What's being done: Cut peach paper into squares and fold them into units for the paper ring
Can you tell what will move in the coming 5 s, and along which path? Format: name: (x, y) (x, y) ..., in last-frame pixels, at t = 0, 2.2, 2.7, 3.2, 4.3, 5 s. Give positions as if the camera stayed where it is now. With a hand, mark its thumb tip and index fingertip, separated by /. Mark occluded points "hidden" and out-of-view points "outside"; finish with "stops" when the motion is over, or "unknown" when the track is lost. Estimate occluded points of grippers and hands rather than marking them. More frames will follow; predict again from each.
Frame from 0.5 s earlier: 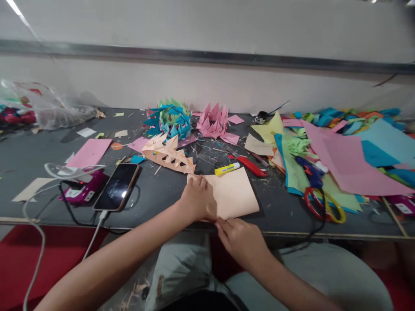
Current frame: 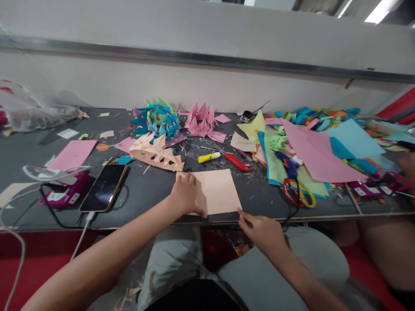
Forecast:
peach paper sheet: (209, 193) (209, 200) (221, 216) (227, 211) (226, 199) (226, 199)
left hand: (205, 217)/(197, 180) (214, 238)/(210, 213) (199, 232)/(204, 232) (202, 220)/(206, 217) (205, 202)/(210, 193) (205, 203)/(209, 193)

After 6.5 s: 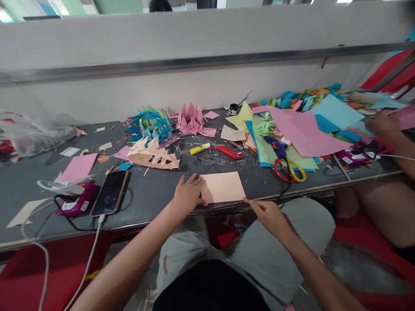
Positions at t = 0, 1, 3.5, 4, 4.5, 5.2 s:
peach paper sheet: (222, 187) (224, 185) (218, 181) (221, 181) (220, 182) (214, 191)
left hand: (204, 202)/(208, 183) (206, 200)/(203, 176) (202, 192)/(203, 190) (206, 198)/(207, 196) (205, 198)/(207, 198) (201, 206)/(206, 202)
right hand: (250, 201)/(243, 201) (241, 200)/(238, 202) unknown

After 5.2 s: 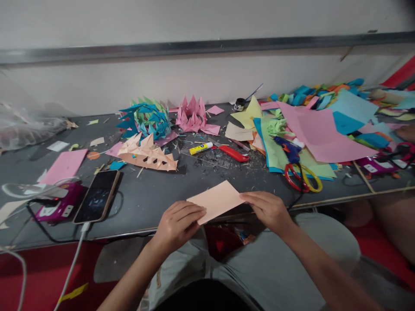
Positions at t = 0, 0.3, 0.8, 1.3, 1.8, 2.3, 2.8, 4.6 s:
peach paper sheet: (215, 201) (216, 199) (233, 202) (215, 206) (215, 215) (216, 201) (205, 197) (200, 188)
clear plastic ruler: hidden hidden hidden hidden hidden (220, 163) (215, 161) (198, 181)
pink pen: (241, 144) (241, 144) (241, 144) (241, 144) (241, 144) (241, 144) (241, 144) (254, 172)
left hand: (200, 219)/(206, 215) (203, 216)/(211, 211) (191, 213)/(197, 209) (197, 211)/(199, 220) (201, 202)/(204, 191) (216, 212)/(207, 184) (237, 229)/(233, 205) (204, 194)/(211, 187)
right hand: (251, 199)/(239, 199) (230, 216)/(226, 208) (254, 215)/(247, 218) (241, 200)/(234, 194) (218, 196)/(214, 200) (232, 178)/(231, 181) (216, 162)/(212, 158) (247, 163)/(243, 161)

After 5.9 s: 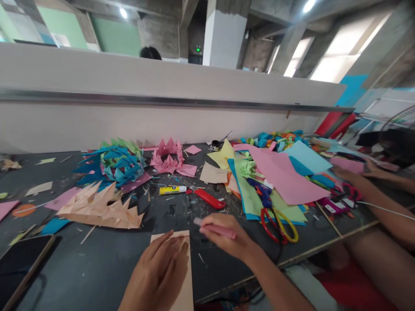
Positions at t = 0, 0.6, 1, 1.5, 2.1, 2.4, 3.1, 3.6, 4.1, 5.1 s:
peach paper sheet: (174, 272) (174, 279) (171, 280) (189, 277) (190, 278) stops
clear plastic ruler: (171, 243) (171, 243) (172, 245) (184, 248) stops
pink pen: (219, 230) (217, 251) (216, 245) (221, 240) (224, 240) (222, 239) (222, 240) (223, 240) (204, 223) (195, 228)
translucent pen cap: (198, 221) (180, 246) (169, 262) (198, 294) (196, 272) (195, 270) (196, 272) hidden hidden hidden
left hand: (175, 258)/(182, 241) (169, 260)/(171, 270) (169, 268)/(172, 268) (190, 289)/(200, 275) (195, 269)/(199, 255) (194, 269)/(198, 254) (194, 270)/(198, 255) (195, 269)/(198, 256) (197, 270)/(199, 263) (205, 278)/(199, 261)
right hand: (203, 232)/(200, 231) (209, 252)/(201, 262) (206, 253)/(201, 244) (212, 247)/(205, 241) (216, 245)/(208, 241) (216, 245)/(207, 240) (217, 245)/(208, 240) (217, 245)/(207, 240) (191, 231)/(186, 231) (184, 235)/(183, 238)

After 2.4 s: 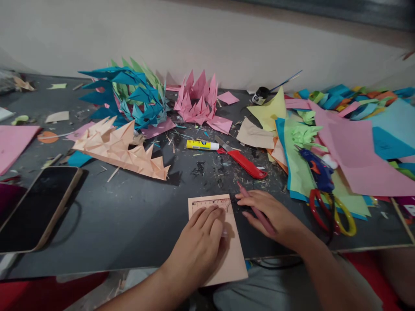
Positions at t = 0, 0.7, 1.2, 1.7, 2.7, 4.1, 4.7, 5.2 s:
peach paper sheet: (217, 238) (216, 239) (216, 240) (216, 238) (217, 237) (217, 238) (218, 241) (224, 220)
clear plastic ruler: (211, 207) (212, 208) (212, 208) (211, 208) (212, 209) (214, 208) (231, 184) (231, 194)
pink pen: (256, 209) (256, 210) (257, 210) (239, 190) (224, 192) (259, 207) (275, 202) (275, 207)
translucent pen cap: (224, 234) (225, 236) hidden hidden hidden hidden (204, 261) hidden
left hand: (223, 233)/(228, 218) (222, 233)/(227, 220) (224, 233)/(227, 220) (226, 235)/(226, 226) (234, 243)/(227, 224) (228, 238)/(228, 222) (201, 293)/(219, 255) (250, 256)/(234, 223)
right hand: (247, 213)/(239, 207) (248, 213)/(238, 206) (248, 213)/(238, 206) (225, 196)/(217, 194) (213, 198)/(211, 199) (246, 210)/(240, 201) (256, 205)/(259, 194) (258, 210)/(258, 199)

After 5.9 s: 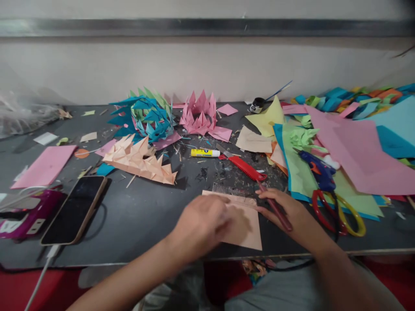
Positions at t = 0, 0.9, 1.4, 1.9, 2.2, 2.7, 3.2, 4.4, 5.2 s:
peach paper sheet: (232, 219) (225, 212) (229, 215) stops
clear plastic ruler: (235, 195) (245, 189) (227, 210) (228, 210) stops
pink pen: (275, 206) (288, 205) (262, 217) (261, 214) (262, 215) (262, 216) (265, 215) (250, 193) (259, 192)
translucent pen cap: hidden (187, 172) (229, 239) hidden hidden hidden hidden hidden hidden
left hand: (228, 217)/(226, 210) (194, 171)/(186, 178) (232, 232)/(233, 228) (230, 228)/(232, 221) (231, 228)/(233, 221) (229, 228)/(233, 221) (227, 230)/(231, 222) (228, 231)/(232, 223) (226, 227)/(232, 222)
right hand: (260, 208)/(259, 198) (270, 206)/(271, 196) (252, 220)/(249, 214) (252, 219)/(250, 212) (251, 219)/(250, 212) (252, 218)/(250, 212) (254, 215)/(248, 207) (237, 196)/(236, 199) (247, 195)/(247, 198)

